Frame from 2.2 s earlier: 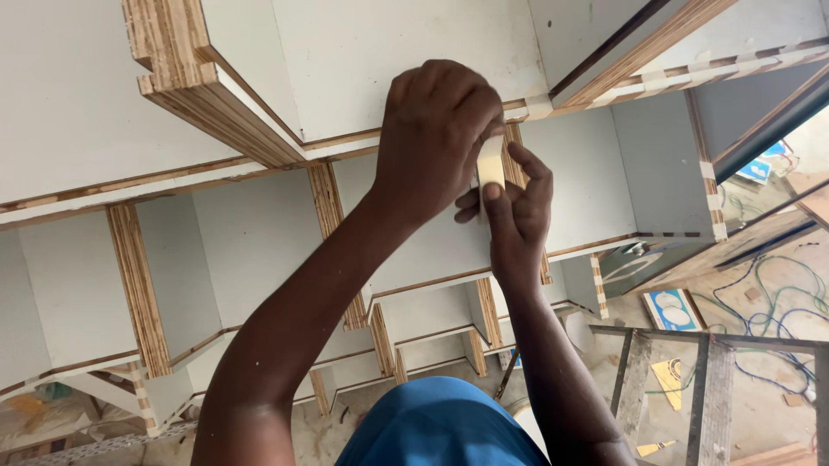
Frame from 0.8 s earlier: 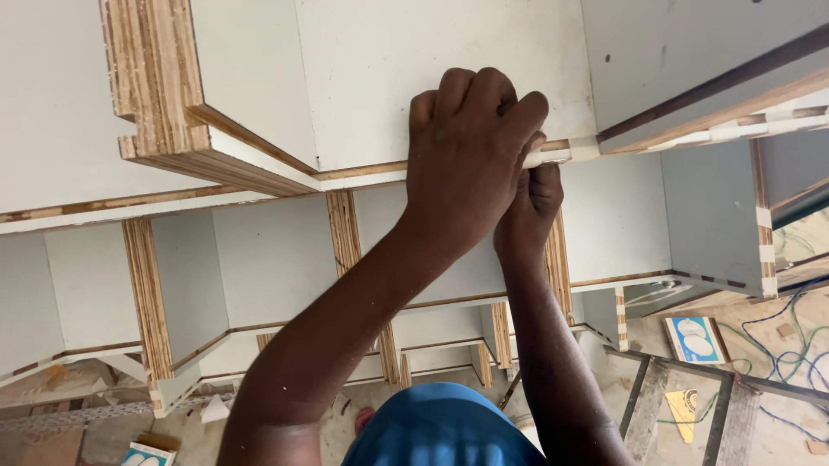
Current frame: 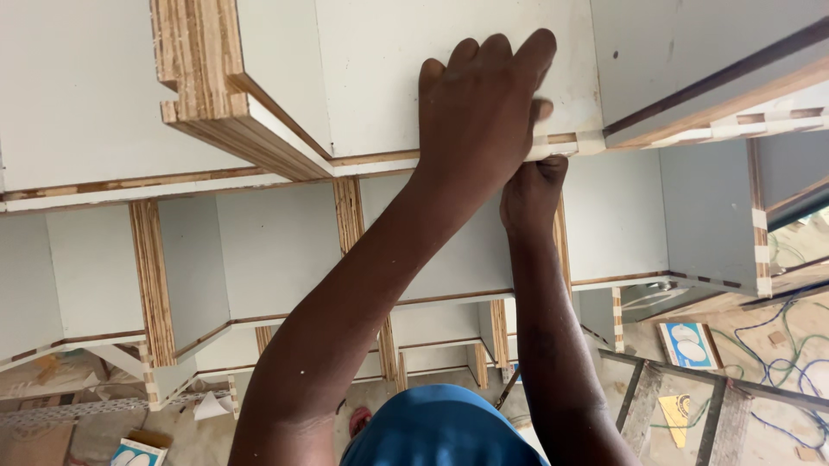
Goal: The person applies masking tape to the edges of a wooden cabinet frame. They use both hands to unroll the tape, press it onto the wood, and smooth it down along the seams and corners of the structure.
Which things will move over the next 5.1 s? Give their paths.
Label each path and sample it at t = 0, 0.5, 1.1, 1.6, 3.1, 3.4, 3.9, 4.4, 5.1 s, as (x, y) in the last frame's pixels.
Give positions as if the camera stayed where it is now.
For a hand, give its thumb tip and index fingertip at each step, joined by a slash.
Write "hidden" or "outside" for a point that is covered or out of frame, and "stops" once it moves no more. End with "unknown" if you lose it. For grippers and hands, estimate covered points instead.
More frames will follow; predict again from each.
left hand: (540, 101)/(528, 75) (538, 140)/(529, 139) (560, 140)/(550, 138) (555, 141)/(570, 124) (528, 148)/(518, 147) (529, 149)/(518, 150) (532, 153)/(524, 154) (535, 149)/(524, 154) (524, 141)/(506, 140)
right hand: (518, 140)/(508, 145) (504, 131)/(517, 121) (520, 127)/(507, 121) (495, 207)/(486, 184) (513, 195)/(520, 171) (512, 194)/(512, 171) (508, 189)/(500, 184) (505, 168)/(500, 162) (502, 161)/(492, 154)

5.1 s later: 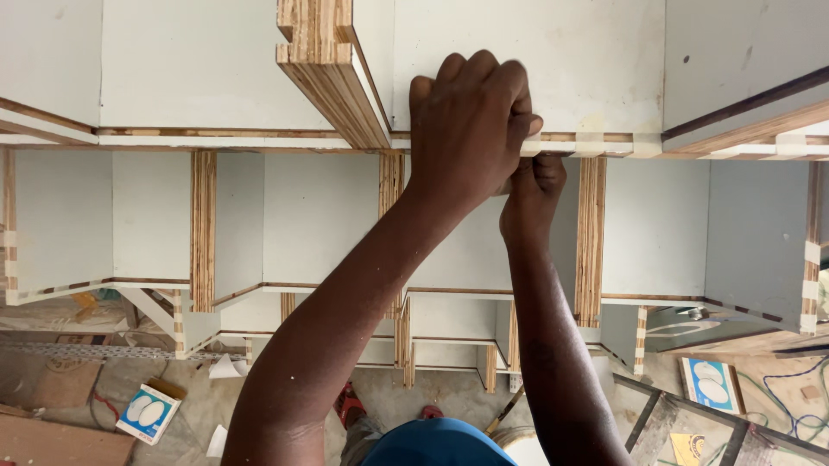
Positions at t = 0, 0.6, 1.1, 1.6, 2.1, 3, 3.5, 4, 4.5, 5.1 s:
roll of cream masking tape: hidden hidden hidden (493, 220) (497, 226) (490, 202) (488, 201) (491, 178) hidden hidden
left hand: (535, 120)/(513, 116) (522, 140)/(527, 123) (532, 140)/(523, 147) (526, 132)/(544, 109) (500, 216)/(484, 206) (491, 144)/(501, 133) (493, 147)/(497, 130) (480, 140)/(492, 128) (486, 138)/(476, 121) (481, 116)/(491, 87)
right hand: (518, 147)/(510, 139) (522, 132)/(529, 125) (512, 136)/(507, 132) (506, 188)/(509, 165) (478, 238)/(504, 188) (490, 195)/(509, 169) (488, 190)/(502, 167) (487, 185)/(497, 161) (497, 158)/(478, 156) (470, 159)/(476, 150)

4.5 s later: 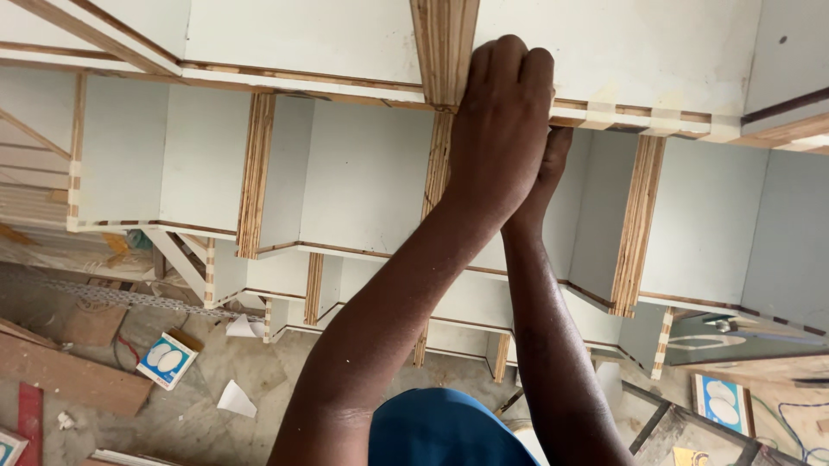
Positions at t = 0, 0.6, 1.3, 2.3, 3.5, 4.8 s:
roll of cream masking tape: hidden hidden hidden (606, 262) (625, 323) (677, 226)
left hand: (542, 101)/(536, 80) (540, 77)/(557, 44) (551, 119)/(547, 110) (540, 217)/(532, 149) (338, 196)/(323, 194) (459, 129)/(444, 59)
right hand: (545, 131)/(524, 127) (516, 129)/(522, 121) (539, 110)/(525, 111) (591, 261)/(613, 234) (615, 309)/(633, 293) (589, 192)/(658, 199)

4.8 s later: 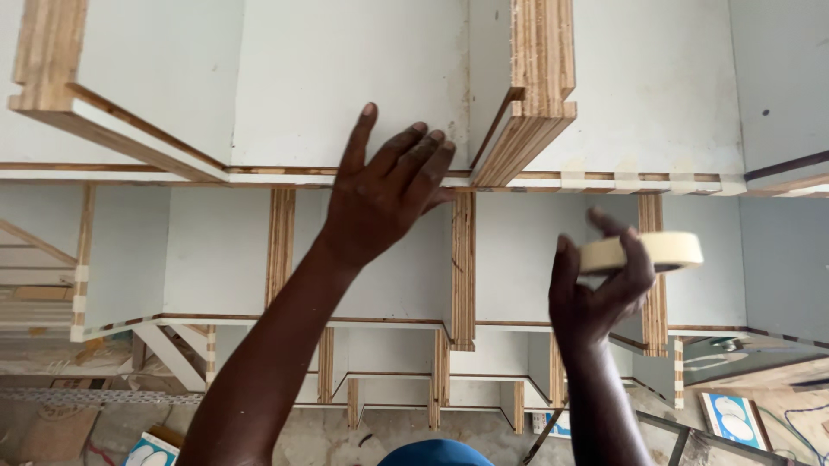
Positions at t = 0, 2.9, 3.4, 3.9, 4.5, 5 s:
roll of cream masking tape: (639, 252) hidden hidden (659, 166) (673, 170) (672, 168)
left hand: (458, 193)/(444, 143) (194, 173)/(189, 159) (198, 186)/(204, 188) (231, 187)/(206, 179) (385, 159)/(340, 153) (359, 148)/(342, 131)

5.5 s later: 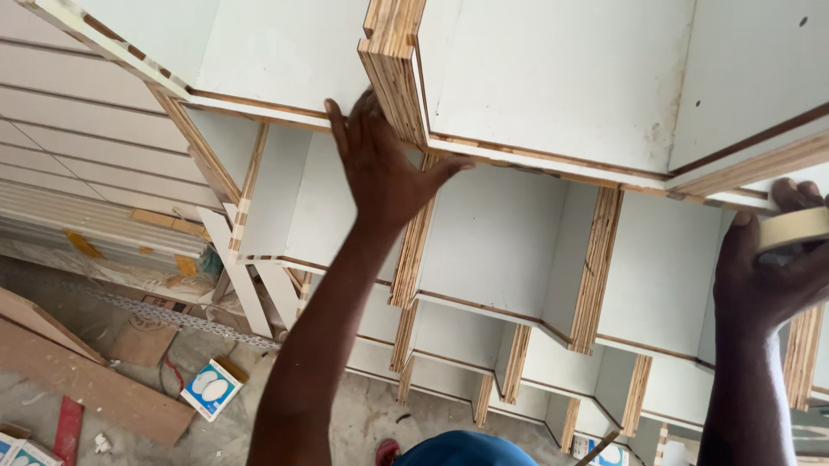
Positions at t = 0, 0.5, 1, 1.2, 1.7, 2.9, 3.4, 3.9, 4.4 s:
roll of cream masking tape: (794, 233) (794, 250) (822, 258) (808, 252) outside (626, 327) (633, 322) (618, 312) (607, 293)
left hand: (470, 162)/(383, 93) (479, 176)/(376, 116) (425, 178)/(410, 175) (578, 236)/(555, 204) (600, 199)/(626, 162) (648, 330)/(629, 297) (650, 292)/(641, 281) (751, 240)/(756, 235) (668, 176)/(652, 190)
right hand: (750, 221)/(800, 210) (760, 221)/(794, 213) (747, 232)/(827, 230) (731, 225)/(807, 223) (772, 242)/outside (592, 340)/(662, 278) (619, 339)/(678, 288) (639, 277)/(639, 263) (629, 252)/(609, 252)

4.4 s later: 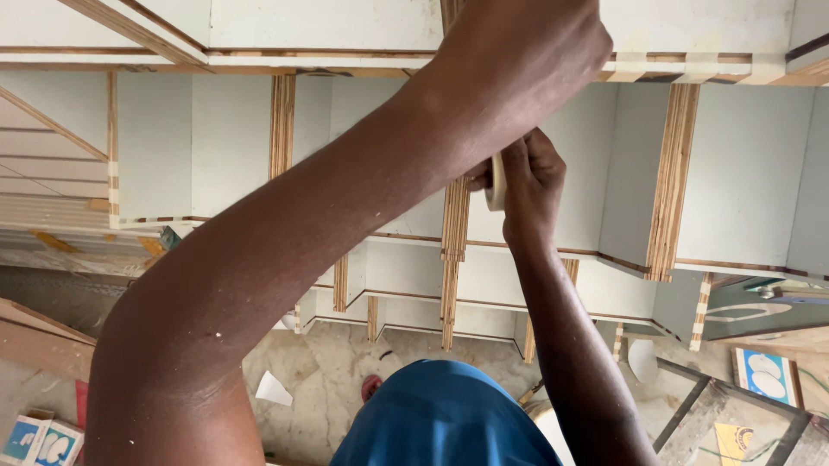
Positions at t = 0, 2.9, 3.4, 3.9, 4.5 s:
right hand: (508, 132)/(491, 137) (486, 117)/(492, 128) (478, 80)/(490, 90) (483, 69)/(482, 100) (477, 73)/(478, 105)

